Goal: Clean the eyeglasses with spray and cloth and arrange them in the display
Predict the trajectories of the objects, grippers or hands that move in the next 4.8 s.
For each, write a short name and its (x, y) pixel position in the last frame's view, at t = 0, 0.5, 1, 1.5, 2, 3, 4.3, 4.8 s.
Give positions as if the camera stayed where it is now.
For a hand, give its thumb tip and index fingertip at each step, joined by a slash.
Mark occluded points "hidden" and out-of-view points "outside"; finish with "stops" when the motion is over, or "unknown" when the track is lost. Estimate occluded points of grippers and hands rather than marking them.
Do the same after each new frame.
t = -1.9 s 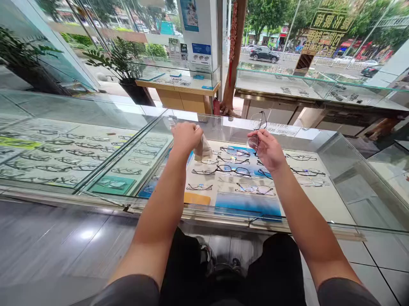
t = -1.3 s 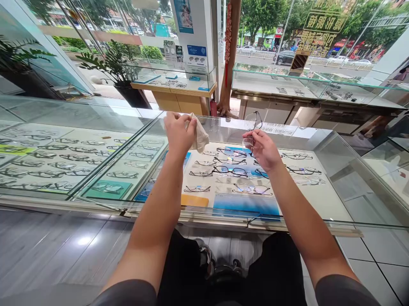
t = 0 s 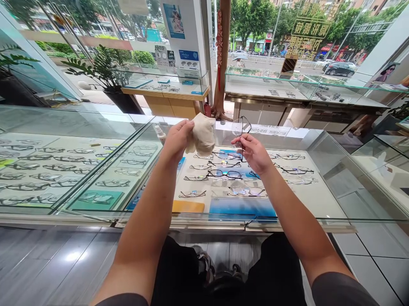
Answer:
thin dark-framed eyeglasses: (242, 139) (235, 141) (232, 142) (227, 146) stops
beige cleaning cloth: (203, 135) (217, 139) (222, 138) (223, 150) (222, 151) (221, 150) (228, 138) (228, 138)
left hand: (195, 121)/(192, 130) (217, 138)/(205, 141) (223, 142)/(222, 127) (226, 135)/(216, 142) (227, 136)/(224, 148) (226, 138)/(224, 133) (229, 147)/(228, 142) (226, 136)/(229, 142)
right hand: (239, 137)/(241, 143) (233, 142)/(233, 147) (231, 142)/(230, 148) (225, 149)/(226, 155) (230, 146)/(229, 153) (224, 150)/(226, 157) stops

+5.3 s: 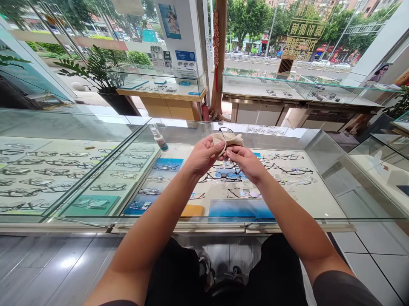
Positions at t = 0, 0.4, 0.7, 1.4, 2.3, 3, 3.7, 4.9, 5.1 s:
thin dark-framed eyeglasses: (226, 148) (227, 148) (228, 147) (225, 148) (223, 148) (241, 138) (237, 140) stops
beige cleaning cloth: (226, 140) (225, 142) (225, 142) (226, 140) (227, 143) (231, 152) (233, 157) (228, 152) (226, 153)
left hand: (229, 143)/(228, 141) (227, 142)/(225, 149) (228, 143)/(225, 154) (228, 140)/(224, 141) (223, 135)/(220, 142) (227, 137)/(232, 141) (237, 147)/(237, 158) (231, 140)/(233, 143) (232, 140)/(234, 144)
right hand: (224, 151)/(223, 157) (226, 151)/(224, 157) (226, 150)/(225, 157) (224, 150)/(222, 157) (218, 155)/(217, 159) (241, 136)/(237, 138) (236, 139)/(231, 141) (233, 141)/(230, 140) (233, 141)/(230, 143)

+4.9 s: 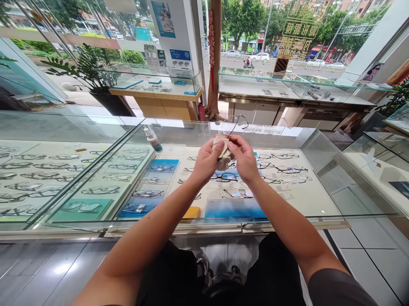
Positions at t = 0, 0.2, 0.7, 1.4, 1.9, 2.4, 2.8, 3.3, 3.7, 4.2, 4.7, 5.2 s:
thin dark-framed eyeglasses: (229, 139) (228, 141) (230, 141) (231, 139) (233, 137) (240, 130) (251, 125) (250, 126) (236, 134) (256, 129) (246, 128) (226, 136)
beige cleaning cloth: (222, 152) (221, 153) (223, 155) (224, 151) (223, 147) (223, 144) (187, 138) (176, 145) (220, 145) (216, 148) (176, 133) (163, 165)
left hand: (225, 140)/(228, 143) (226, 140)/(228, 144) (230, 145)/(229, 143) (230, 146)/(230, 143) (231, 149)/(230, 143) (216, 134)/(220, 143) (172, 116)/(180, 126) (170, 119)/(172, 130) (214, 129)/(223, 130) (203, 125)/(211, 128) (183, 129)/(183, 130) (228, 153)/(214, 123)
right hand: (226, 141)/(224, 140) (226, 141)/(224, 143) (228, 141)/(227, 147) (228, 139)/(229, 144) (233, 137)/(234, 140) (239, 134)/(240, 137) (252, 127)/(252, 132) (248, 129)/(248, 132) (227, 140)/(228, 145) (251, 128)/(251, 131) (245, 133)/(246, 137) (237, 144)/(240, 149)

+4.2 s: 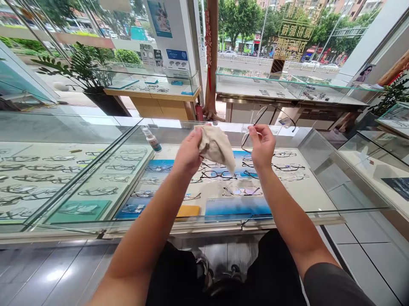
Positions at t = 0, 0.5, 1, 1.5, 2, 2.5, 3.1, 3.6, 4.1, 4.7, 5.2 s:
thin dark-framed eyeglasses: (254, 128) (245, 127) (225, 135) (223, 139) (216, 130) (220, 129) (222, 129) (223, 129) (223, 128) (219, 130) (219, 132)
beige cleaning cloth: (216, 147) (175, 132) (163, 165) stops
left hand: (203, 124)/(210, 128) (183, 128)/(182, 129) (228, 152)/(214, 122) (229, 151)/(214, 130) (212, 135)/(190, 123) (213, 135)/(198, 124) (212, 135)/(200, 123) (211, 134)/(200, 122) (209, 133)/(200, 121) (213, 134)/(198, 121) (213, 136)/(198, 120)
right hand: (250, 127)/(250, 130) (245, 132)/(245, 135) (237, 143)/(240, 148) (238, 145)/(237, 146) (232, 141)/(240, 127) (235, 136)/(242, 125) (237, 134)/(243, 121) (237, 134)/(244, 124) (236, 135)/(244, 125) (232, 137)/(240, 128) (244, 137)/(242, 135)

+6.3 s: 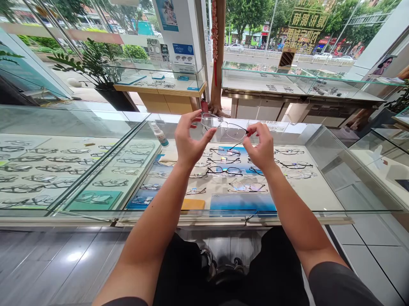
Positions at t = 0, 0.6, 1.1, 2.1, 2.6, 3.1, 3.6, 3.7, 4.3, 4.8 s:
left hand: (217, 130)/(204, 112) (215, 129)/(203, 114) (216, 129)/(200, 116) (219, 130)/(202, 121) (220, 131)/(203, 120) (220, 130)/(203, 119) (220, 129)/(204, 119) (221, 130)/(203, 118) (219, 130)/(199, 116) (222, 135)/(196, 118)
right hand: (247, 138)/(247, 136) (247, 134)/(246, 130) (256, 129)/(255, 124) (245, 131)/(247, 122) (247, 130)/(248, 120) (246, 130)/(248, 120) (245, 130)/(249, 121) (245, 131)/(248, 121) (244, 132)/(248, 120) (249, 126)/(244, 122)

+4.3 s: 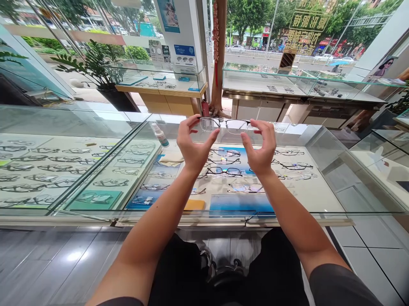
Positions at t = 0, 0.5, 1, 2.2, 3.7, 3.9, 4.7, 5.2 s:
thin dark-framed eyeglasses: (226, 125) (223, 126) (226, 126) (224, 132) (271, 134) (289, 151) (290, 161) (291, 159)
left hand: (219, 131)/(199, 116) (222, 136)/(196, 119) (220, 131)/(203, 117) (227, 142)/(219, 122) (211, 134)/(206, 121) (210, 134)/(208, 131) (210, 135)/(208, 138) (210, 135)/(208, 137)
right hand: (245, 133)/(248, 121) (249, 126)/(244, 123) (250, 127)/(251, 127) (235, 139)/(234, 141) (273, 132)/(273, 134) (294, 146)/(293, 146) (301, 151)/(304, 156) (301, 145)/(303, 149)

